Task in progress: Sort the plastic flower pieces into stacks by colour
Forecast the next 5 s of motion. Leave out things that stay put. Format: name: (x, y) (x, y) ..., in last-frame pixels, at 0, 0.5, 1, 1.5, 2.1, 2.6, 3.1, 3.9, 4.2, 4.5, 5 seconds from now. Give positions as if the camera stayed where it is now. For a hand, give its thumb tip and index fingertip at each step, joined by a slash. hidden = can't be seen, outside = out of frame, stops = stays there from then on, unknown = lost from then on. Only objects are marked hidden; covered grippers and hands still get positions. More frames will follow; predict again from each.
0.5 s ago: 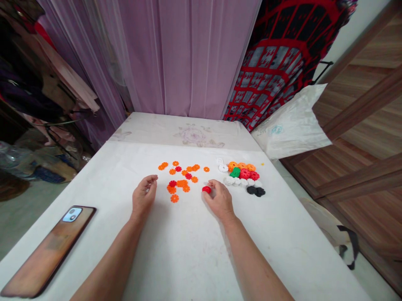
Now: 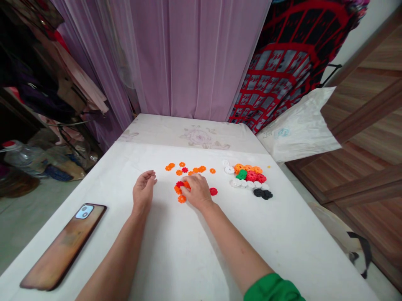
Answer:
red flower piece: (180, 184) (181, 184) (188, 179) (212, 191) hidden hidden hidden hidden hidden hidden hidden
red flower piece: (195, 177) (195, 177) (195, 177) (195, 177) (195, 177) (194, 176) (201, 181) (213, 190) (214, 189) (213, 191) hidden
right hand: (184, 186)/(182, 184) (180, 185)/(179, 181) (189, 182)/(190, 173) (215, 191)/(218, 183) (211, 185)/(208, 181) (195, 178)/(195, 175) (195, 177)/(191, 174) (216, 190)/(215, 186) (215, 191)/(213, 186) (214, 189)/(212, 183) (187, 172)/(186, 169)

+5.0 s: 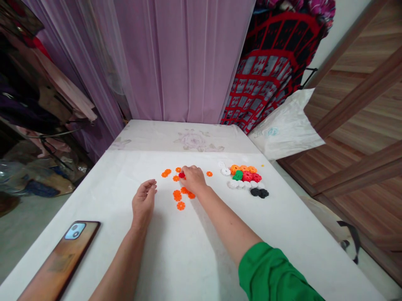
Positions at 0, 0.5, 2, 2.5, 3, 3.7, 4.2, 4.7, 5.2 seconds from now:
stack of red flower pieces: hidden hidden (212, 194) (211, 194) (226, 197) (243, 197) (243, 196) stops
red flower piece: (182, 175) (185, 173) (211, 192) hidden hidden hidden hidden hidden hidden
left hand: (155, 185)/(154, 182) (156, 186)/(156, 183) (165, 183)/(166, 180) stops
right hand: (183, 177)/(182, 175) (187, 177)/(186, 167) (212, 197)/(210, 182) (210, 198)/(209, 183) (225, 197)/(226, 184) (242, 200)/(245, 190) (242, 197)/(242, 190) (244, 211)/(238, 208) (246, 203)/(240, 200)

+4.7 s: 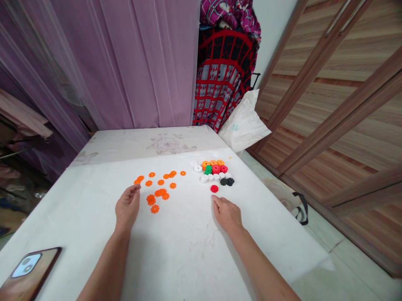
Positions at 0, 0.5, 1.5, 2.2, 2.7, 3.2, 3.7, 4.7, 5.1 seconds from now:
left hand: (138, 191)/(139, 188) (138, 191)/(139, 188) (138, 191)/(139, 188) (139, 191)/(139, 188) (139, 191)/(139, 188) (139, 191)/(139, 188) (139, 191)/(139, 188) (140, 188)/(137, 180) (159, 186)/(161, 177)
right hand: (216, 203)/(212, 201) (217, 195)/(213, 194) (217, 192)/(214, 191) (229, 188)/(227, 190) (227, 187)/(225, 190) (233, 188)/(230, 190) (234, 187)/(231, 188) (167, 185)/(162, 181) (187, 186)/(182, 185)

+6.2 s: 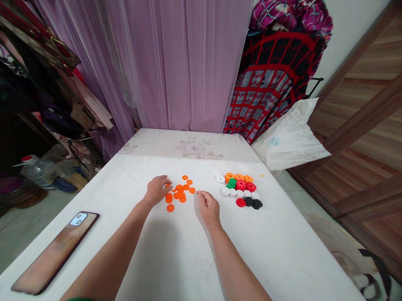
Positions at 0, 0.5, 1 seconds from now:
white flower piece: (168, 186) (177, 185) (191, 194)
left hand: (169, 186)/(170, 185) (176, 183)/(174, 186) (191, 192)/(187, 195)
right hand: (200, 194)/(195, 193) (195, 197)/(196, 187) (192, 198)/(191, 190)

